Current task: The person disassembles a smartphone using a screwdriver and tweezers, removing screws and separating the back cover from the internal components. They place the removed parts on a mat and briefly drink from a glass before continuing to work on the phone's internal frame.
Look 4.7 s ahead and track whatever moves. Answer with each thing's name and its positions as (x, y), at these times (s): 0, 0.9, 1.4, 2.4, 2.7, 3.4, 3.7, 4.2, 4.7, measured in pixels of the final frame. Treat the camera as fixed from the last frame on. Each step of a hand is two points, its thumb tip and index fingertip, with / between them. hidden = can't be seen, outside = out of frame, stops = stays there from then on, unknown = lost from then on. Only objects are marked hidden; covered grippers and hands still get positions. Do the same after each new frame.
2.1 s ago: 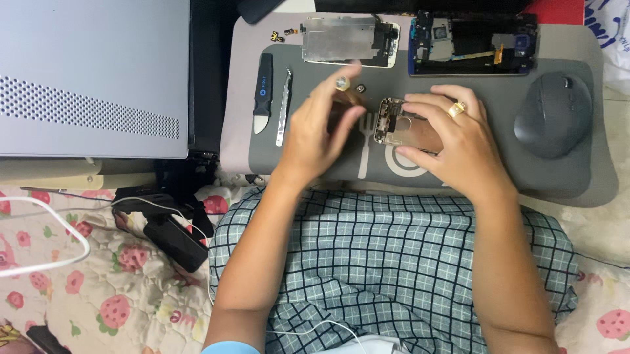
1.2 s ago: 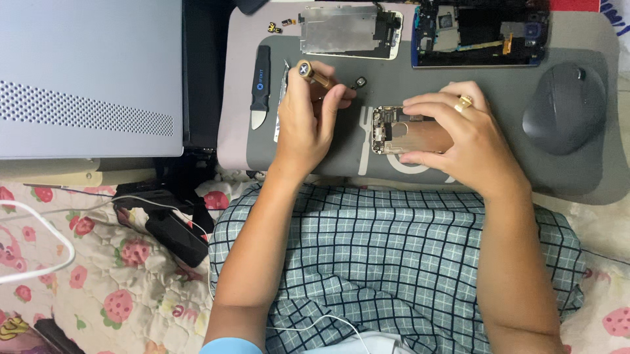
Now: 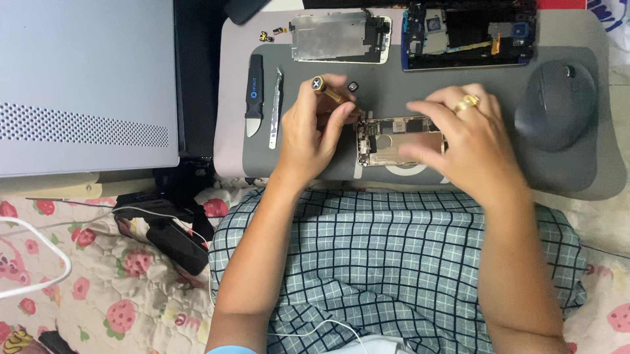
gold precision screwdriver: (337, 96) (331, 93) (318, 94) (325, 97) (324, 96) (318, 93) (314, 92) (312, 91) (319, 88)
opened gold smartphone housing: (401, 141) (401, 139) (404, 140) (407, 139) (406, 134) (408, 130) (408, 130) (408, 130) (409, 135)
small SIM card tray: hidden hidden hidden hidden hidden (415, 93) (404, 83) (374, 78) (374, 78)
narrow phone logic board: (398, 126) (397, 123) (400, 123) (403, 120) (403, 117) (407, 112) (407, 112) (407, 112) (402, 119)
left hand: (347, 104)/(342, 84) (343, 100)/(336, 85) (330, 99)/(321, 84) (338, 105)/(330, 92) (336, 104)/(323, 96) (331, 101)/(322, 86) (328, 100)/(321, 81) (325, 98)/(316, 86) (334, 96)/(324, 75)
right hand: (402, 155)/(409, 108) (407, 115)/(409, 113) (414, 111)/(413, 117) (418, 113)/(404, 106) (417, 106)/(408, 104) (437, 92)/(429, 86) (418, 91)/(418, 78) (400, 167)/(420, 91) (422, 164)/(412, 116)

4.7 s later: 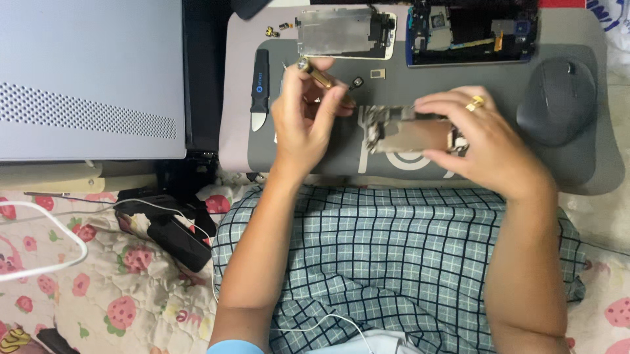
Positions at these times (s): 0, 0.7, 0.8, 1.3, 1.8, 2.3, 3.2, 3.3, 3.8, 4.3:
gold precision screwdriver: (326, 82) (382, 86) (383, 86) (389, 90) (395, 93) (402, 97) (397, 94) (396, 94) (352, 74) (369, 83)
opened gold smartphone housing: (412, 130) (402, 140) (402, 141) (399, 140) (398, 140) (399, 141) (400, 139) stops
narrow phone logic board: (406, 114) (394, 123) (394, 124) (400, 123) (401, 123) (401, 123) (402, 123) (401, 122) (390, 123) (393, 119)
left hand: (340, 89)/(331, 69) (388, 99)/(382, 53) (389, 100)/(383, 53) (402, 104)/(417, 74) (399, 101)/(416, 69) (400, 102)/(416, 69) (400, 105)/(407, 63) (398, 106)/(406, 62) (364, 84)/(348, 43) (377, 83)/(377, 81)
right hand: (426, 158)/(416, 110) (407, 167)/(407, 120) (407, 167)/(408, 116) (418, 118)/(420, 117) (422, 116)/(425, 119) (419, 118)/(419, 112) (422, 98)/(417, 101) (422, 99)/(417, 101) (410, 118)/(408, 100) (397, 169)/(402, 109)

